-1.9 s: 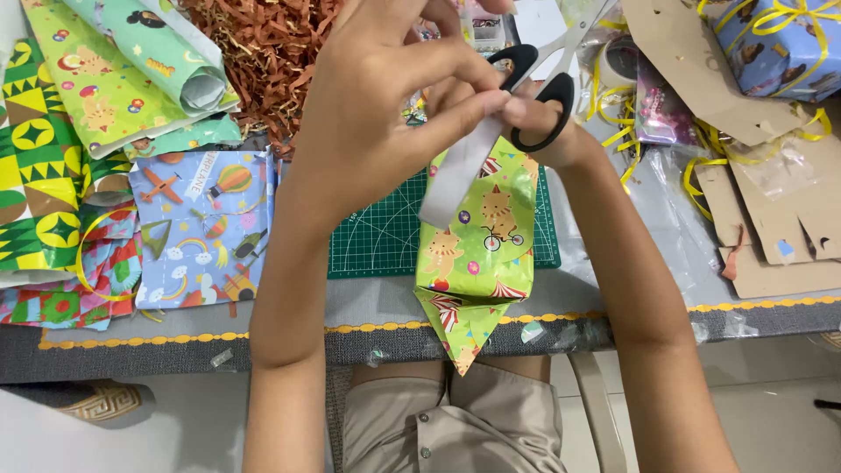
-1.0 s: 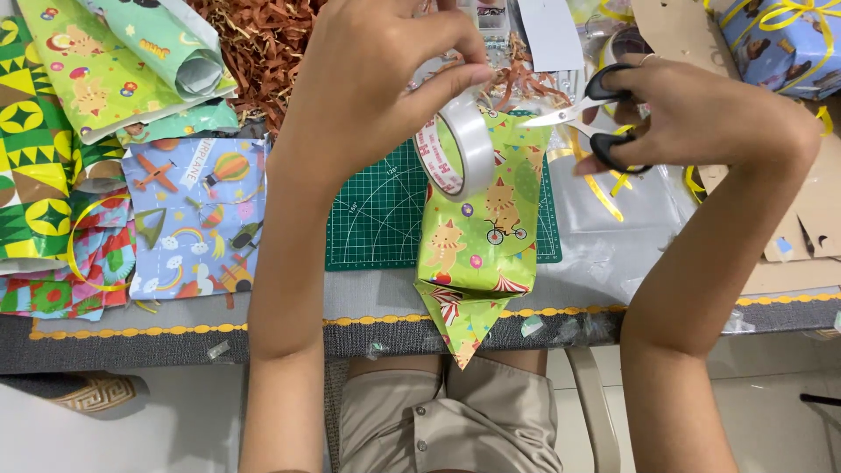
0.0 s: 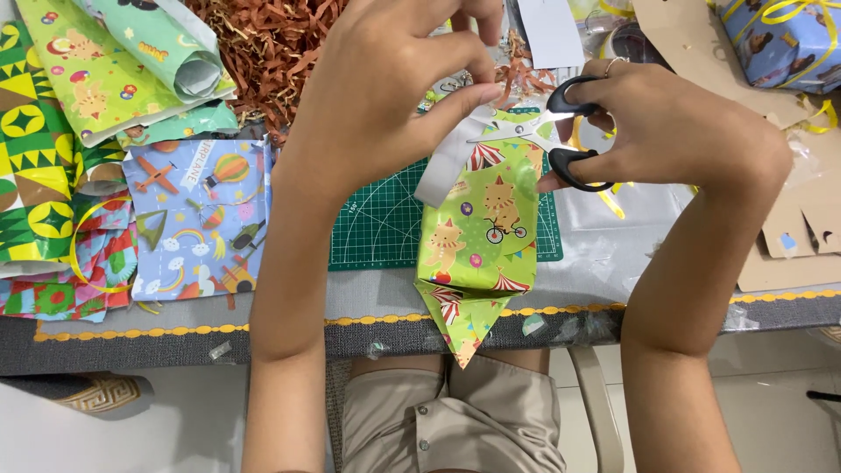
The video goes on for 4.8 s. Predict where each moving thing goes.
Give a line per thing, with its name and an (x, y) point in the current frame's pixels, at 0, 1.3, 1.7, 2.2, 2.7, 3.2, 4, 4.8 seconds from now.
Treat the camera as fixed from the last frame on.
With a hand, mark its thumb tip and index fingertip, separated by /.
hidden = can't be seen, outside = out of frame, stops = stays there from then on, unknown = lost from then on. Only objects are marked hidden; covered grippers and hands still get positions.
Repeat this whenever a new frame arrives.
black-handled scissors: (539, 129) (525, 140) (505, 135) (458, 136) (456, 132) (472, 137) (491, 145) (511, 126)
roll of clear tape: (451, 158) (461, 180) (443, 174) (392, 164) (392, 163) (415, 168) (415, 147) (399, 129)
left hand: (502, 81)/(469, 86) (503, 99)/(472, 100) (481, 92)/(458, 93) (429, 93)/(411, 93) (424, 85)/(406, 91) (444, 89)/(427, 91) (441, 74)/(422, 71) (410, 49)/(395, 54)
right hand: (549, 186)/(573, 143) (542, 179)/(572, 156) (523, 168)/(566, 160) (477, 174)/(539, 155) (471, 165)/(532, 151) (486, 177)/(515, 165) (496, 211)/(543, 175) (533, 152)/(529, 111)

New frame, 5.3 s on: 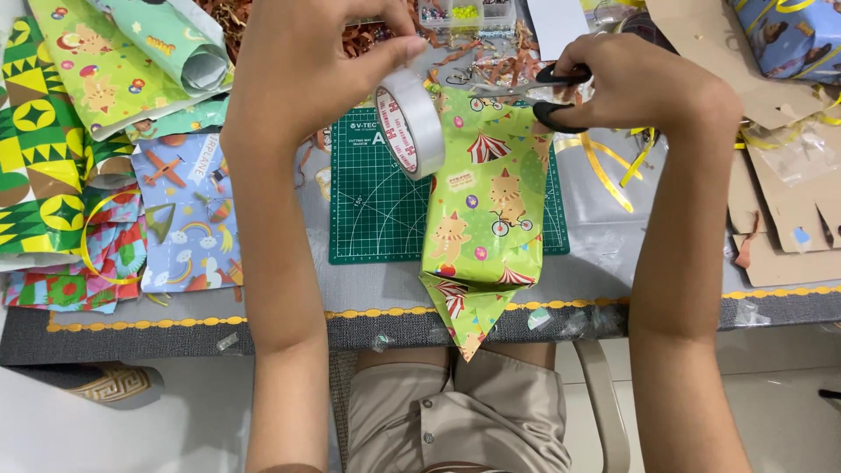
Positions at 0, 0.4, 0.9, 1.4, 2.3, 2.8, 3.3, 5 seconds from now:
black-handled scissors: (528, 92) (512, 99) (495, 111) (481, 104) (456, 100) (454, 100) (618, 72) (526, 115)
roll of clear tape: (409, 125) (422, 128) (442, 146) (426, 144) (401, 128) (417, 148) stops
left hand: (417, 40)/(403, 47) (442, 56)/(420, 56) (472, 69)/(449, 73) (452, 66)/(436, 68) (416, 50)/(404, 52) unknown
right hand: (549, 118)/(564, 83) (525, 161)/(546, 75) (518, 163)/(531, 91) (512, 139)/(524, 90) (485, 121)/(497, 91) (466, 122)/(477, 79) (631, 75)/(646, 82) (827, 205)/(819, 171)

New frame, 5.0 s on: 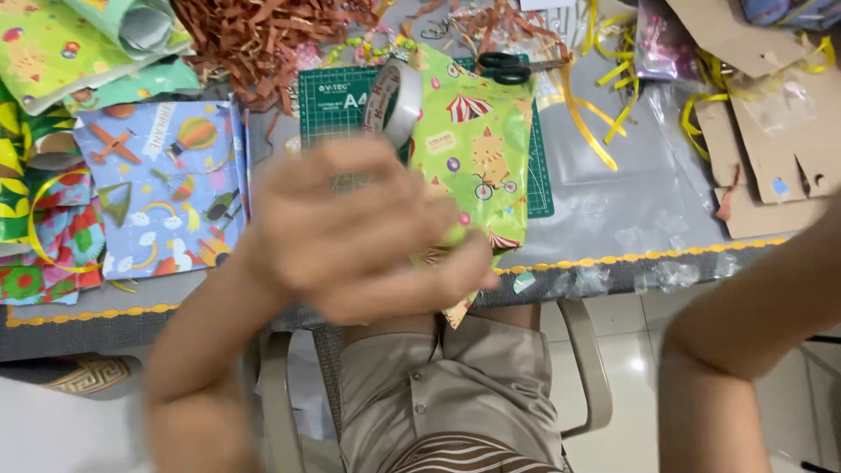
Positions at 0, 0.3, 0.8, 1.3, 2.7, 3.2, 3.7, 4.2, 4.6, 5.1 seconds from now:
left hand: (490, 264)/(474, 248) (427, 325)/(473, 281) (447, 280)/(457, 265) (456, 277)/(446, 259) (474, 261)/(474, 255) (477, 260)/(476, 250) (477, 253)/(460, 231) (467, 270)/(470, 260) (477, 265)/(472, 256) (474, 268)/(470, 254)
right hand: (813, 157)/(807, 122) (523, 295)/(510, 288) (485, 293)/(502, 281) (485, 262)/(492, 257) (531, 284)/(619, 295) (482, 263)/(552, 243) (486, 248)/(577, 236) (481, 248)/(560, 209) (491, 246)/(483, 242) (516, 235)/(494, 235)

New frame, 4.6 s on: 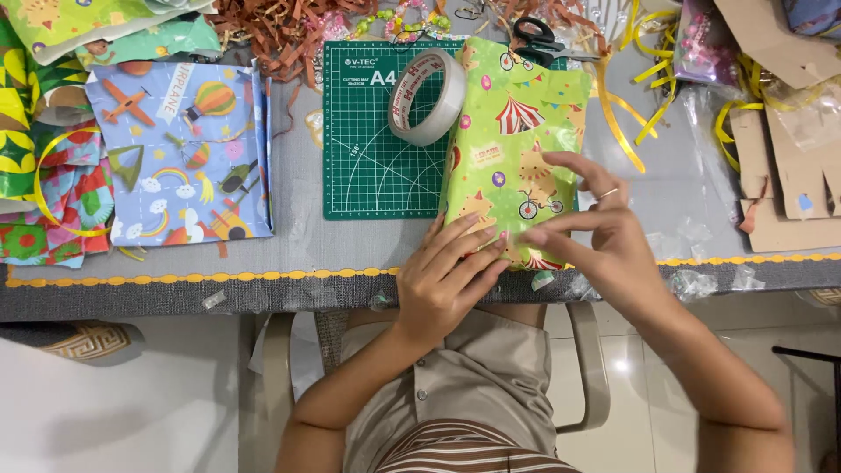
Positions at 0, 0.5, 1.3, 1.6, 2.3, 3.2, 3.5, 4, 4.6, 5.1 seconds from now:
left hand: (507, 256)/(504, 246) (505, 258)/(502, 243) (500, 246)/(498, 236) (504, 245)/(501, 230) (502, 247)/(483, 214) (506, 249)/(490, 216) (506, 249)/(487, 216) (507, 250)/(497, 223) (511, 255)/(495, 222) (494, 241)/(494, 226)
right hand: (526, 237)/(518, 232) (552, 228)/(528, 226) (581, 228)/(509, 245) (577, 224)/(512, 247) (634, 197)/(517, 239) (600, 203)/(505, 245) (650, 193)/(513, 244) (595, 204)/(505, 246) (565, 211)/(501, 245) (549, 206)/(503, 247)

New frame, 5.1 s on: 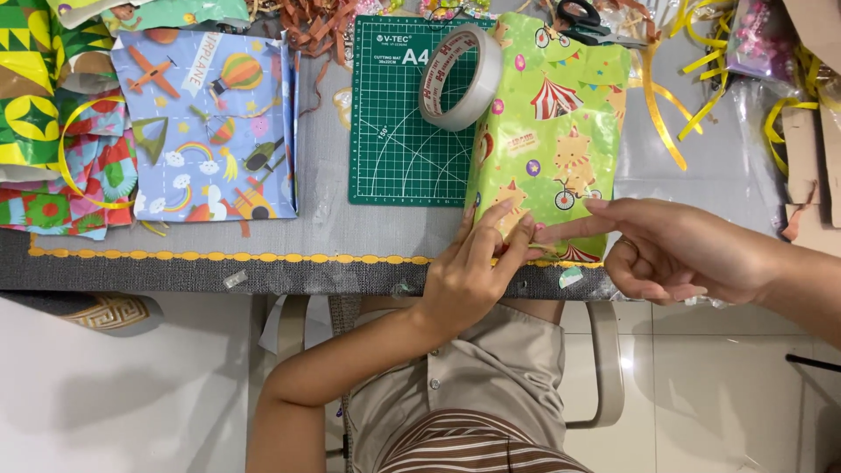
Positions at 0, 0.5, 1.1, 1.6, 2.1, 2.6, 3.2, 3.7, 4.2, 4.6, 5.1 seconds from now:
roll of clear tape: (461, 78) (461, 78) (461, 78) (461, 78) (461, 78) (461, 78) (461, 78) (461, 78) (461, 78) (461, 78) (479, 114)
box wrapped in green circus paper: (548, 135) (548, 138) (547, 147) (553, 134) (556, 140) (553, 153) (600, 222) (658, 117) (628, 142) (603, 222) (595, 230)
left hand: (527, 234)/(528, 217) (523, 230)/(528, 221) (533, 247)/(532, 226) (539, 252)/(530, 219) (518, 261)/(522, 231) (481, 163)/(456, 130) (506, 272)/(492, 247) (482, 219)/(513, 110) (529, 268)/(567, 177) (442, 285)/(422, 208) (448, 161)/(458, 126)
right hand: (589, 200)/(533, 240) (599, 223)/(534, 239) (666, 242)/(630, 200) (558, 276)/(536, 232) (576, 276)/(555, 240) (581, 171)/(598, 120) (578, 256)/(588, 223) (684, 155)/(696, 107) (702, 127)/(614, 133) (666, 191)/(590, 144) (558, 210)/(535, 159)

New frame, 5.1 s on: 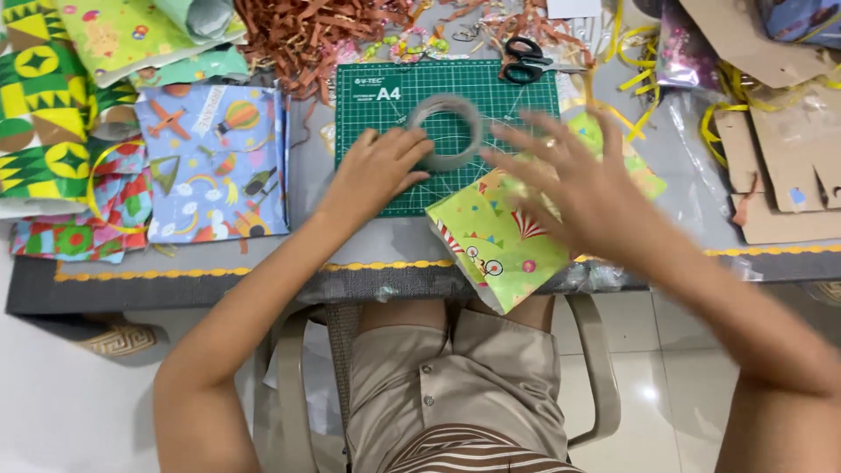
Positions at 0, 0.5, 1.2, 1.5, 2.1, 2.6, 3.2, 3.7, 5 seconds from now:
roll of clear tape: (445, 131) (322, 137) stops
box wrapped in green circus paper: (541, 210) (524, 184) (504, 149) (500, 142) (499, 139) stops
left hand: (426, 174)/(430, 144) (356, 163)/(308, 146) (503, 209)/(519, 161) (494, 196)/(513, 164) (479, 191)/(507, 164) (480, 202)/(444, 183) (468, 217)/(459, 212) (467, 222)/(464, 225) (506, 250)/(481, 227)
right hand: (512, 198)/(482, 154) (551, 221)/(532, 182) (527, 205)/(519, 151) (517, 183)/(515, 152) (513, 202)/(513, 150) (486, 190)/(487, 151) (472, 204)/(485, 156) (469, 195)/(465, 163) (470, 203)/(479, 201)

